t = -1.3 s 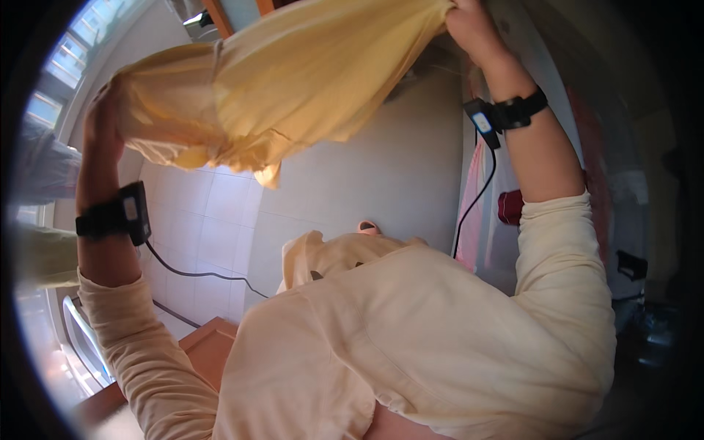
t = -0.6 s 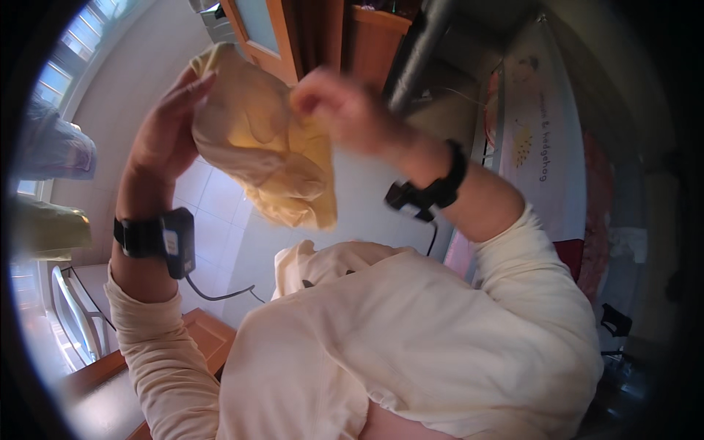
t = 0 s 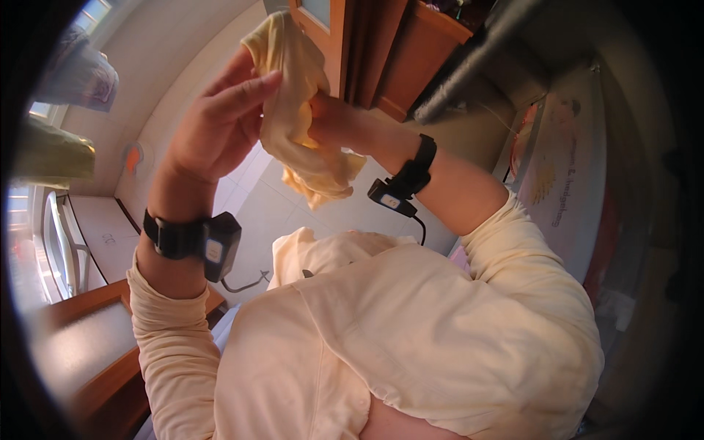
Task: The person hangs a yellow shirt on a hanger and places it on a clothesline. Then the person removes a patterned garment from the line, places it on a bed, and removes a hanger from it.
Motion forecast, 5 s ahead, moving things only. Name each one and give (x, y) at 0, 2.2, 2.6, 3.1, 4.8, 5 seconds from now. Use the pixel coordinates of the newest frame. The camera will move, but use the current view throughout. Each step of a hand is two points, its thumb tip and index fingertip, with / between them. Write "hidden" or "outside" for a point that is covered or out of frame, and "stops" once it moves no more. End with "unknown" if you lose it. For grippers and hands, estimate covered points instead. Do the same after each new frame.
yellow shirt: (297, 110) (287, 110) (321, 111) (326, 102) (282, 134) (308, 150)
left hand: (274, 67)/(295, 42) (343, 148)/(347, 153) (299, 97)/(291, 95) (347, 154)/(342, 163) (230, 92)/(233, 78) (294, 160)/(289, 114)
right hand: (282, 119)/(270, 116) (276, 104)/(270, 101) (275, 95)/(268, 80) (307, 96)/(303, 90) (279, 124)/(272, 108) (299, 131)/(284, 129)

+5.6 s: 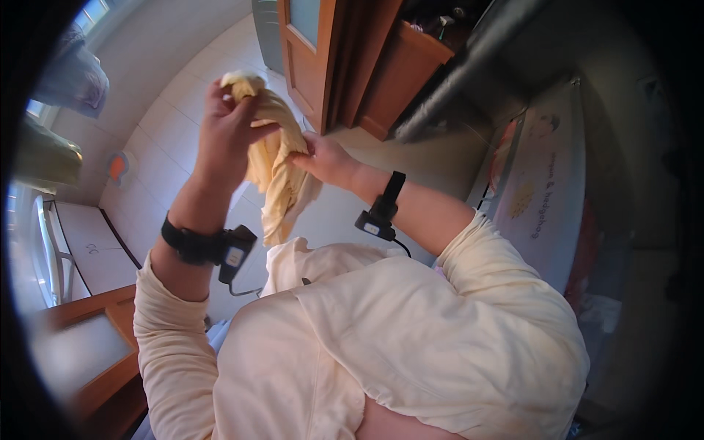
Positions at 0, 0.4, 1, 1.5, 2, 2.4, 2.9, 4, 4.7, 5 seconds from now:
yellow shirt: (275, 154) (250, 143) (286, 177) (275, 174) (259, 169) (258, 233) (279, 225) (300, 220) (368, 199) (372, 206)
left hand: (252, 95)/(242, 82) (132, 139)/(124, 137) (267, 169)/(263, 152) (220, 138)/(234, 119) (200, 129)/(223, 121) (272, 213)/(281, 173) (277, 231)/(279, 193) (307, 189)/(306, 176) (374, 177)/(368, 170) (387, 197)/(383, 190)
right hand: (287, 158)/(295, 151) (328, 102)/(336, 92) (258, 103)/(258, 107) (272, 144)/(269, 130) (304, 91)/(301, 87) (248, 175)/(247, 173) (249, 200)/(251, 182) (315, 205)/(315, 196) (340, 180)/(333, 169) (348, 183)/(338, 172)

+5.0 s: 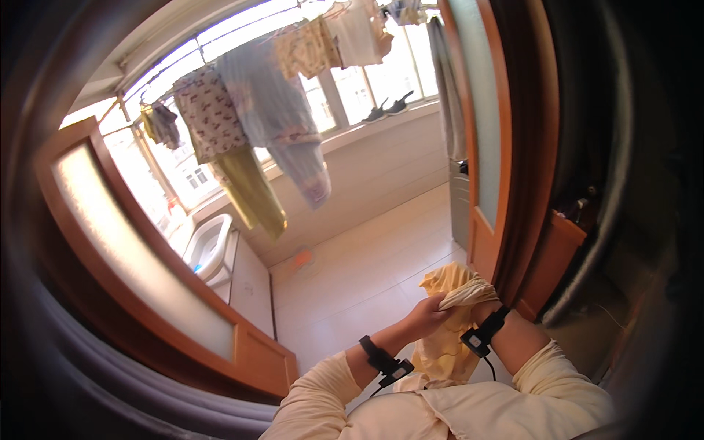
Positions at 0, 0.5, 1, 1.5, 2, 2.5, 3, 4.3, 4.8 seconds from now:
yellow shirt: (451, 324) (421, 331) (377, 294) (395, 315) (423, 291) (424, 311) (395, 301) (447, 299) (465, 249)
left hand: (456, 308)/(457, 306) (423, 303)/(425, 306) (311, 266)/(327, 264) (407, 272)/(401, 261) (341, 289)/(332, 281) (406, 249)/(405, 248) (352, 275)/(356, 269) (377, 288)/(376, 286) (386, 226)/(391, 227)
right hand: (443, 309)/(439, 298) (416, 318)/(409, 306) (511, 243)/(499, 232) (390, 276)/(394, 255) (466, 212)/(463, 205) (465, 275)/(468, 274) (441, 296)/(450, 287) (503, 272)/(506, 273) (515, 212)/(515, 212)

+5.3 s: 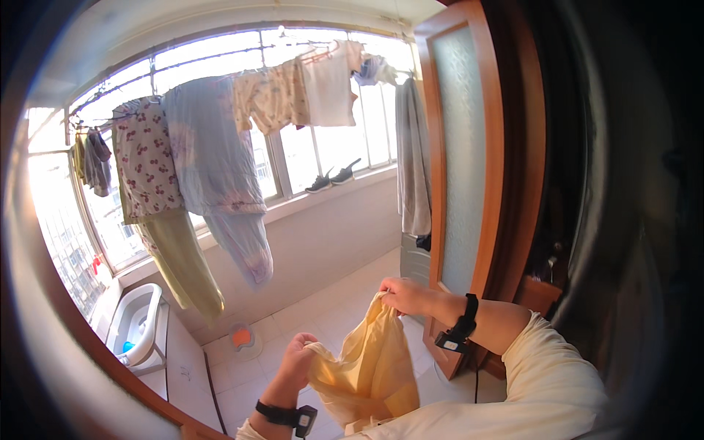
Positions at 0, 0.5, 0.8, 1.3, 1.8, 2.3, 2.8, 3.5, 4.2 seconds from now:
yellow shirt: (368, 368) (263, 306) (263, 287) (260, 296) (258, 312) (219, 338) (184, 338) (149, 335) (175, 299)
purple hanger: hidden hidden hidden hidden hidden hidden hidden (172, 87) (223, 223)
left hand: (318, 346)/(315, 338) (229, 289)/(220, 263) (244, 277)/(233, 254) (230, 282)/(224, 260) (229, 291)/(224, 272) (199, 322)/(194, 318) (159, 344)/(159, 344) (148, 334)/(146, 332) (160, 252)/(162, 256)
right hand: (382, 295)/(383, 295) (393, 154)/(386, 126) (389, 156)/(390, 146) (359, 176)/(364, 185) (344, 170)/(342, 165) (253, 175)/(256, 175) (172, 77)/(194, 60) (212, 68)/(209, 77) (285, 225)/(279, 234)

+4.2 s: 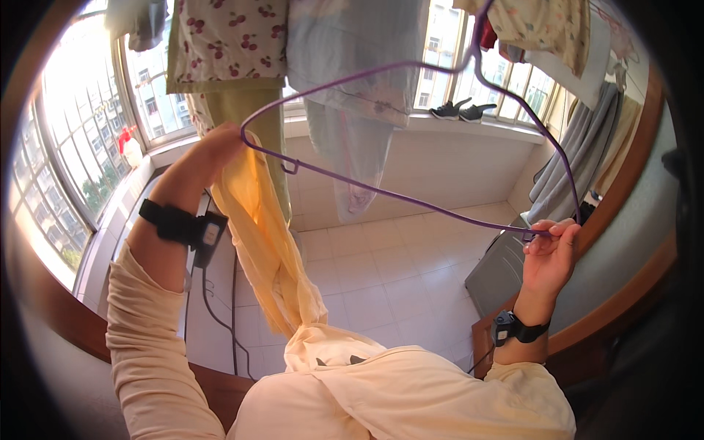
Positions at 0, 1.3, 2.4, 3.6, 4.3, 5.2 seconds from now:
yellow shirt: (267, 242) (460, 294) (393, 308) (401, 273) (359, 277) (387, 286)
purple hanger: (429, 137) (521, 253) (472, 243) (414, 256) (385, 228) (339, 252)
left hand: (252, 144)/(253, 151) (452, 243)/(456, 248) (375, 260)/(370, 257) (388, 225)/(387, 213) (340, 201)/(338, 190) (275, 265)/(275, 253)
right hand: (581, 231)/(558, 230) (517, 275)/(511, 275) (472, 256)/(477, 258) (435, 264)/(434, 264) (428, 298)/(423, 296) (453, 256)/(457, 247)

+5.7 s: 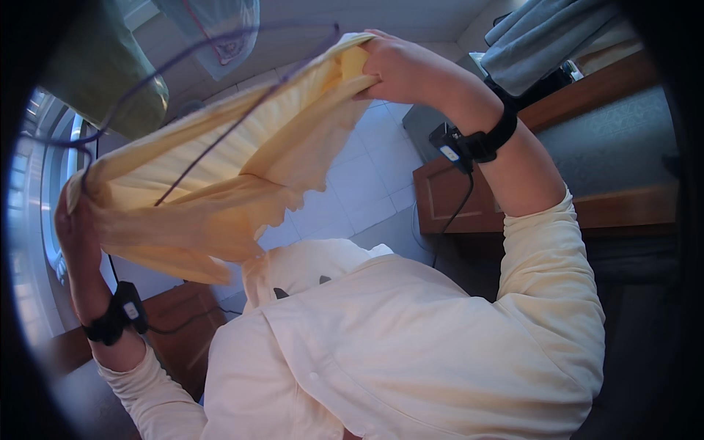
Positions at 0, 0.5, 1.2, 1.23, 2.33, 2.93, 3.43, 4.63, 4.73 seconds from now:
yellow shirt: (225, 170) (228, 157) (218, 146) (218, 145) (234, 193) (224, 176) (226, 173) (237, 180) (234, 170)
purple hanger: (171, 115) (167, 147) (164, 68) (165, 64) (216, 102) (184, 103) (172, 102) (160, 131) (156, 132)
left hand: (80, 190)/(87, 172) (93, 197)/(93, 180) (121, 84)/(131, 74) (120, 78)/(131, 65) (204, 126)/(209, 89) (206, 119)/(211, 115) (190, 100)/(206, 99) (164, 147)/(197, 125) (162, 149)/(194, 126)
right hand: (358, 94)/(361, 78) (345, 99)/(355, 87) (256, 78)/(266, 57) (254, 73)/(264, 53) (276, 157)/(268, 147) (221, 145)/(224, 114) (224, 150)/(222, 140) (238, 100)/(244, 99) (274, 60)/(273, 69)

